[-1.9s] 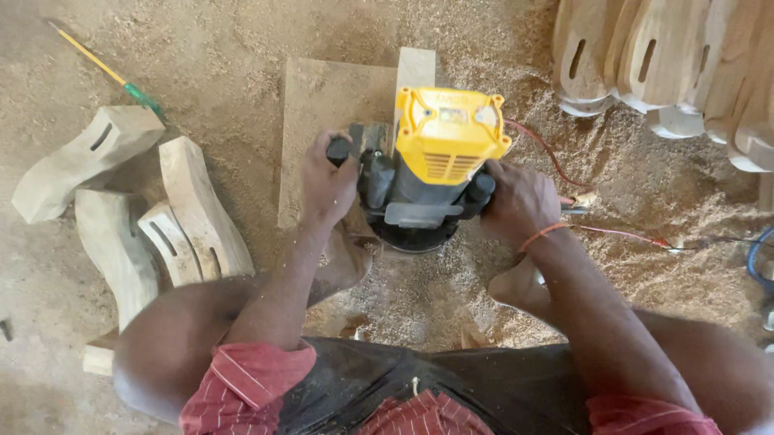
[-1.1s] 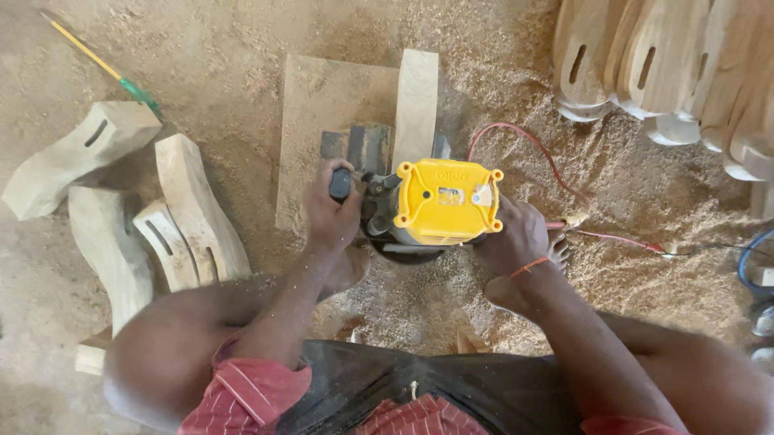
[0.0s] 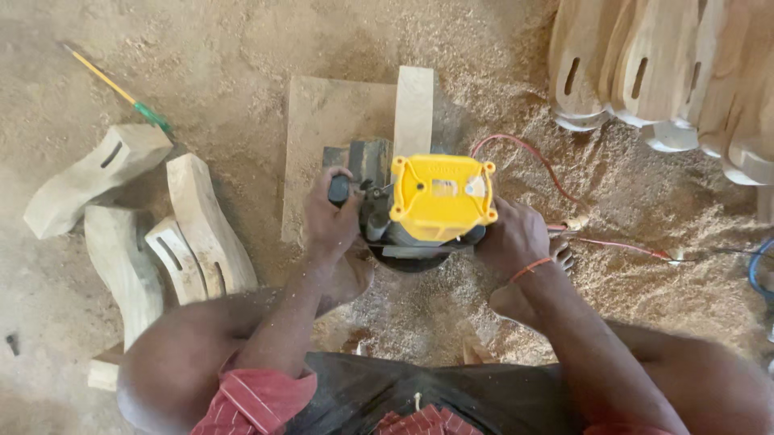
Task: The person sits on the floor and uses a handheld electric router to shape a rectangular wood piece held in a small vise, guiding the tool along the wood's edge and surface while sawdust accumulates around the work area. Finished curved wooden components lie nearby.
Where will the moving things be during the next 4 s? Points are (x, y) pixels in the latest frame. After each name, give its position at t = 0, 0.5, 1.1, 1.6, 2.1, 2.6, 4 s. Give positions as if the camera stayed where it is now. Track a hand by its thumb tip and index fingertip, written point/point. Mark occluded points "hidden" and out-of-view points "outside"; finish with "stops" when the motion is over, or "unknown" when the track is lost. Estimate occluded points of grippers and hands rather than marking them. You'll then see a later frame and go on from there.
yellow and black electric router: (424, 208) (427, 191) (424, 190) (424, 197) (420, 200) (426, 194) (432, 218)
left hand: (353, 191)/(350, 176) (352, 177)/(351, 165) (353, 171)/(351, 163) (348, 181)/(348, 167) (351, 182)/(350, 168) (354, 176)/(352, 164) (357, 200)/(356, 181)
right hand: (474, 234)/(478, 214) (482, 218)/(483, 197) (484, 221)/(482, 195) (482, 219)/(484, 204) (485, 220)/(479, 200) (485, 219)/(483, 197) (474, 228)/(480, 210)

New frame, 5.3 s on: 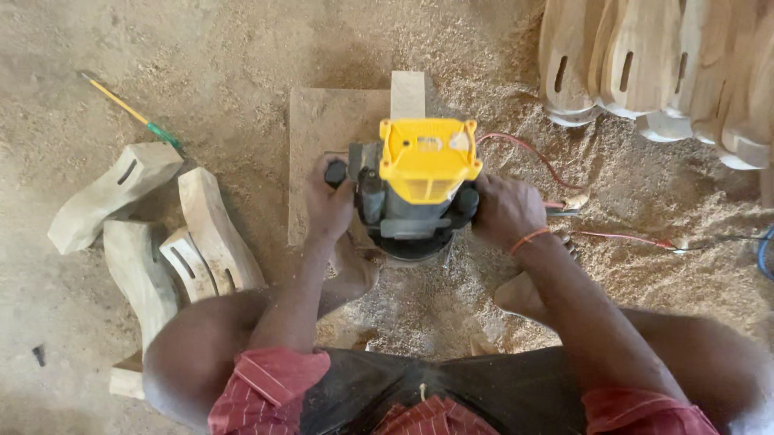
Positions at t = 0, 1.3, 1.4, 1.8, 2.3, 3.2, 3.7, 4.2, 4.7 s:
yellow and black electric router: (416, 187) (423, 177) (423, 177) (425, 181) (426, 179) (425, 188) (422, 213) (426, 179) (425, 183)
left hand: (349, 178)/(349, 163) (353, 164)/(352, 155) (352, 165)/(352, 156) (353, 165)/(353, 159) (355, 164)/(352, 158) (352, 170)/(350, 164) (353, 199)/(350, 183) (353, 162)/(351, 151) (353, 170)/(352, 164)
right hand: (478, 210)/(476, 191) (480, 206)/(483, 180) (480, 208)/(482, 180) (480, 208)/(480, 179) (481, 208)/(482, 180) (480, 210)/(479, 191) (474, 225)/(476, 204) (476, 205)/(482, 181) (479, 206)/(481, 183)

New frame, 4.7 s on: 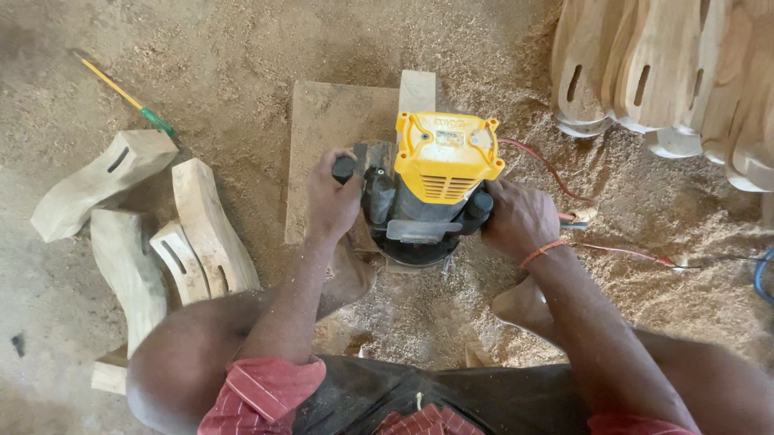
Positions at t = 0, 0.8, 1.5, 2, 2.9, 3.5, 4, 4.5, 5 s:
yellow and black electric router: (429, 188) (424, 196) (423, 220) (433, 174) (429, 189) (433, 199) (431, 184) stops
left hand: (355, 170)/(354, 164) (353, 177)/(353, 164) (355, 200)/(354, 182) (360, 162)/(359, 154) (360, 165)/(358, 160) (356, 183)/(357, 167) (362, 162)/(362, 158) (362, 163)/(360, 152) (360, 172)/(360, 160)
right hand: (484, 214)/(487, 191) (484, 219)/(483, 201) (482, 230)/(483, 211) (479, 210)/(493, 184) (488, 215)/(492, 202) (482, 219)/(485, 200) (485, 212)/(490, 192) stops

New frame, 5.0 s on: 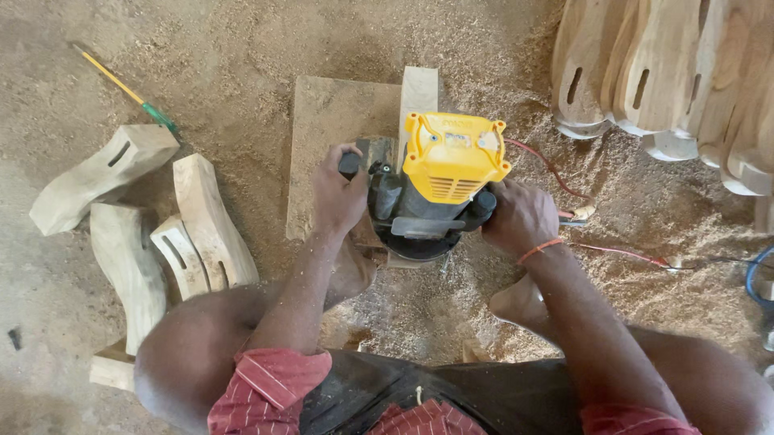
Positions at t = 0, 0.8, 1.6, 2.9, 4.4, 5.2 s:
yellow and black electric router: (434, 186) (430, 173) (425, 216) (429, 177) (425, 213) (432, 176)
left hand: (359, 169)/(359, 157) (361, 154)/(360, 144) (360, 190)/(357, 177) (366, 148)/(360, 147) (362, 184)/(359, 171) (365, 151)/(361, 144)
right hand: (483, 216)/(489, 194) (481, 207)/(490, 182) (478, 223)/(480, 206) (480, 208)/(489, 179) (480, 224)/(481, 206) (477, 200)/(486, 180)

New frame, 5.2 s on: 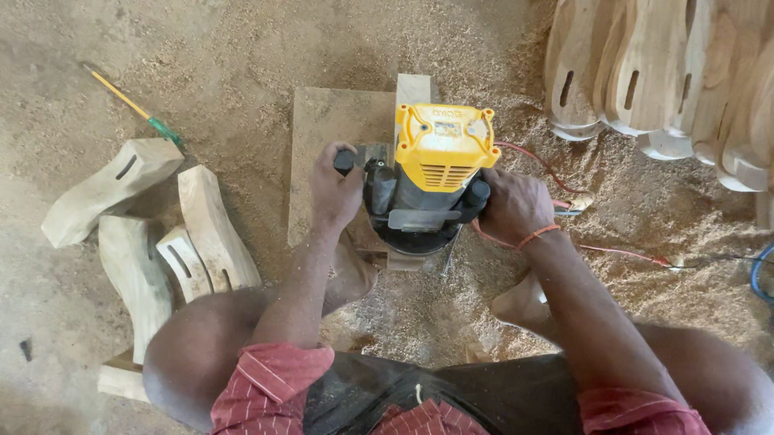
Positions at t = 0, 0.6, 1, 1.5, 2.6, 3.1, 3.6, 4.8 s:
yellow and black electric router: (427, 180) (428, 190) (429, 216) (428, 175) (423, 176) (434, 182) (432, 198) (430, 183)
left hand: (360, 157)/(356, 150) (354, 174)/(353, 163) (356, 197)/(354, 179) (364, 151)/(360, 146) (371, 144)/(363, 147) (372, 160)/(365, 159) (363, 181)/(361, 175) (358, 172)/(360, 165)
right hand: (472, 202)/(481, 183) (478, 214)/(478, 191) (475, 224)/(475, 204) (476, 199)/(483, 179) (475, 200)/(480, 180) (476, 206)/(484, 189) (486, 220)/(487, 212) (477, 208)/(487, 199)

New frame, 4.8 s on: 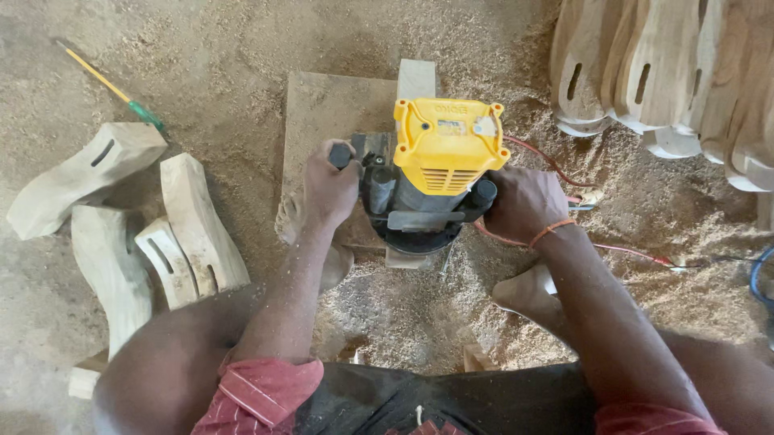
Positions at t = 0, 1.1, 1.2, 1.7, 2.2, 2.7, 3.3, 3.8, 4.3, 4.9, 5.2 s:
yellow and black electric router: (429, 176) (427, 186) (424, 206) (425, 162) (424, 204) (428, 161) (424, 197) (427, 164) (427, 196) (429, 176) (428, 196)
left hand: (354, 163)/(355, 156) (356, 170)/(354, 163) (357, 182)/(353, 171) (354, 146)/(356, 139) (359, 178)/(354, 171) (361, 138)/(358, 136) (358, 169)/(355, 160) (360, 139)/(359, 137) (360, 166)/(356, 158) (359, 153)/(359, 148) (358, 171)/(356, 161)
right hand: (478, 204)/(488, 195) (486, 212)/(487, 200) (488, 220)/(481, 198) (483, 193)/(485, 173) (489, 220)/(484, 199) (482, 192)/(487, 169) (488, 218)/(486, 195) (481, 193)/(487, 173) (487, 213)/(483, 192) (477, 201)/(488, 190) (486, 213)/(483, 191)

